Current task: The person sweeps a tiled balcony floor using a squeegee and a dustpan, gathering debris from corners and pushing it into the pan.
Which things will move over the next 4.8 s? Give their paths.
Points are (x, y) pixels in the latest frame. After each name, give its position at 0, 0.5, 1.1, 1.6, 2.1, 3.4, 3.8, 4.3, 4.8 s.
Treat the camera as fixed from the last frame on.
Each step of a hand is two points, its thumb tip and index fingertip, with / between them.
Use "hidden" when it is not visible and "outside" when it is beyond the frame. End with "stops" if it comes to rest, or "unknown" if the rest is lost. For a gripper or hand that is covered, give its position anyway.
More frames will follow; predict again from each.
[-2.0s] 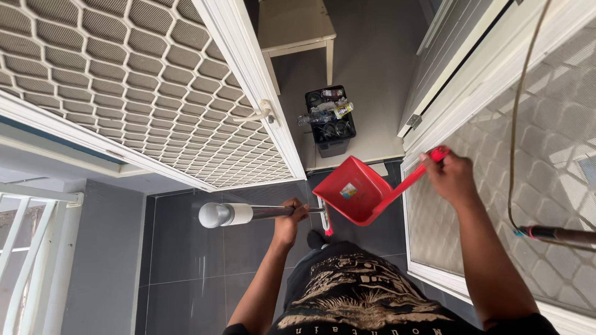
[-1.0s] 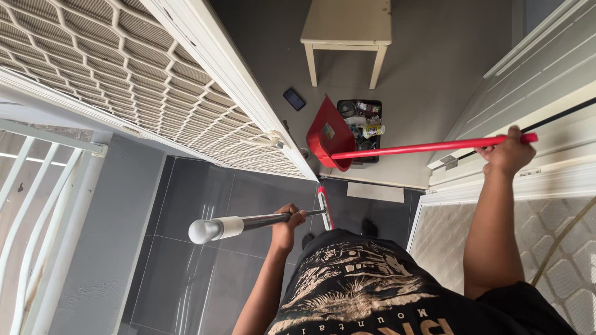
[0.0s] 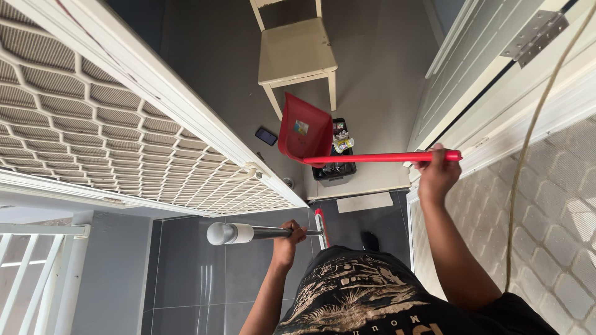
red long-handled dustpan: (307, 133) (341, 161) (330, 240) (297, 296) outside outside outside outside outside
red and white squeegee broom with grey handle: (275, 233) (267, 247) (262, 312) outside outside outside outside outside outside
left hand: (305, 228)/(296, 238) (295, 244)/(287, 253) (287, 298)/(282, 310) outside outside outside outside outside outside
right hand: (441, 146)/(432, 153) (404, 222)/(409, 220) (353, 257)/(362, 256) (292, 331)/(296, 319) outside outside outside outside outside

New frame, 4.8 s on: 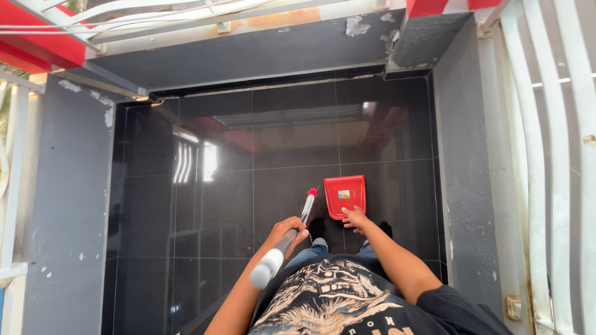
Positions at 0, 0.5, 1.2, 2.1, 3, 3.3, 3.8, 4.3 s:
red and white squeegee broom with grey handle: (291, 235) (318, 213) (309, 172) (287, 149) (302, 148) (317, 141) (294, 141) (301, 136)
left hand: (308, 232)/(300, 234) (319, 214)/(322, 209) (322, 171)/(317, 172) (303, 158)/(298, 156) (319, 155)/(316, 157) (328, 151)/(326, 153) (308, 150)/(304, 149) (313, 148)/(311, 148)
right hand: (342, 208)/(354, 205) (310, 267)/(295, 210) (323, 204)/(330, 196) (300, 142)/(303, 148) (322, 146)/(333, 149) (337, 133)/(350, 139) (316, 145)/(323, 149) (323, 131)/(331, 139)

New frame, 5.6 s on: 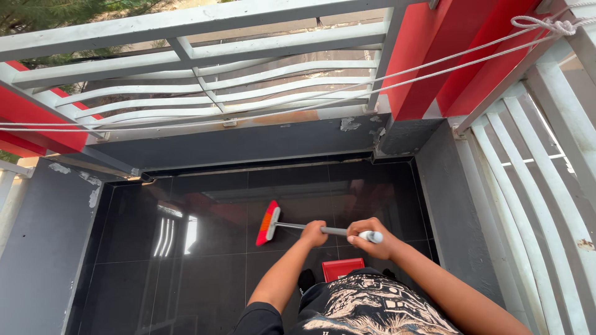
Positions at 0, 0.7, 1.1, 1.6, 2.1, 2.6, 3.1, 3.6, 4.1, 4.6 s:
red and white squeegee broom with grey handle: (319, 229) (301, 218) (347, 216) (305, 204) (351, 209) (303, 195) (360, 211) (316, 193) (366, 209) (391, 204)
left hand: (329, 230)/(326, 230) (311, 223)/(305, 220) (358, 224)/(350, 224) (314, 211)/(309, 208) (359, 214)/(356, 216) (312, 201)/(309, 198) (367, 216)/(362, 217) (320, 202)/(319, 197) (372, 214)/(363, 216) (404, 203)/(403, 195)
right hand: (349, 240)/(357, 245) (332, 228)/(333, 231) (371, 222)/(380, 227) (336, 211)/(337, 215) (379, 218)/(387, 221) (330, 203)/(329, 204) (386, 224)/(389, 224) (338, 205)/(337, 203) (389, 226)/(388, 226) (368, 213)/(373, 195)

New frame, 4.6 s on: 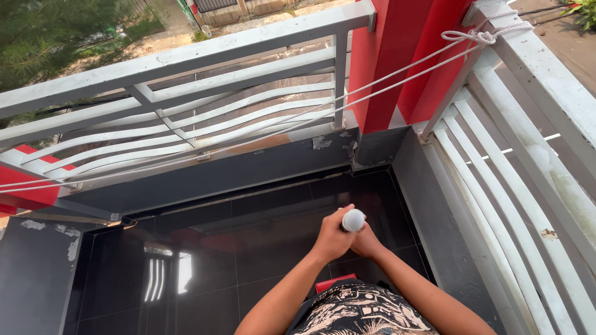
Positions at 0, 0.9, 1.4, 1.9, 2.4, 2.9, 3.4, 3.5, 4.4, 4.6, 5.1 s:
red and white squeegee broom with grey handle: (355, 223) (368, 265) (362, 260) (347, 264) (368, 249) (348, 237) (349, 237) (345, 238) (355, 230) (360, 226) (328, 228)
left hand: (363, 222)/(361, 215) (367, 291)/(359, 294) (339, 274)/(335, 282) (331, 275)/(324, 284) (351, 257)/(347, 264) (324, 242)/(321, 251) (351, 246)/(341, 254) (347, 247)/(339, 252) (347, 254)/(338, 258) (347, 247)/(338, 251) (324, 244)/(316, 247)
right hand: (338, 234)/(341, 214) (352, 262)/(362, 264) (359, 259)/(364, 258) (343, 267)/(346, 265) (365, 249)/(367, 249) (346, 244)/(349, 242) (344, 248)/(340, 241) (343, 246)/(341, 241) (350, 232)/(352, 230) (360, 230)/(360, 224) (327, 232)/(328, 230)

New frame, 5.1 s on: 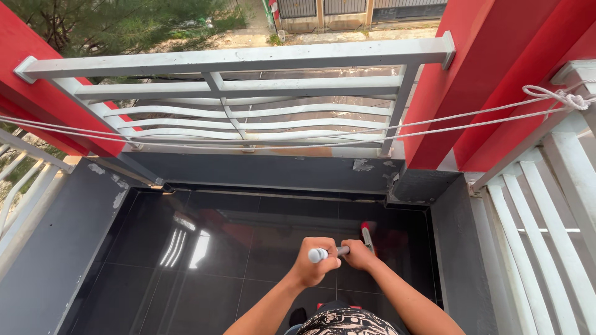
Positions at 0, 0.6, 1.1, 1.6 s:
red and white squeegee broom with grey handle: (344, 250) (356, 254) (370, 248) (352, 243)
left hand: (335, 264)/(326, 264) (353, 279)/(347, 277) (351, 267)/(342, 268) (336, 262)/(327, 263)
right hand: (341, 254)/(343, 252) (349, 253)/(348, 248) (370, 249)/(372, 247) (348, 246)/(350, 242)

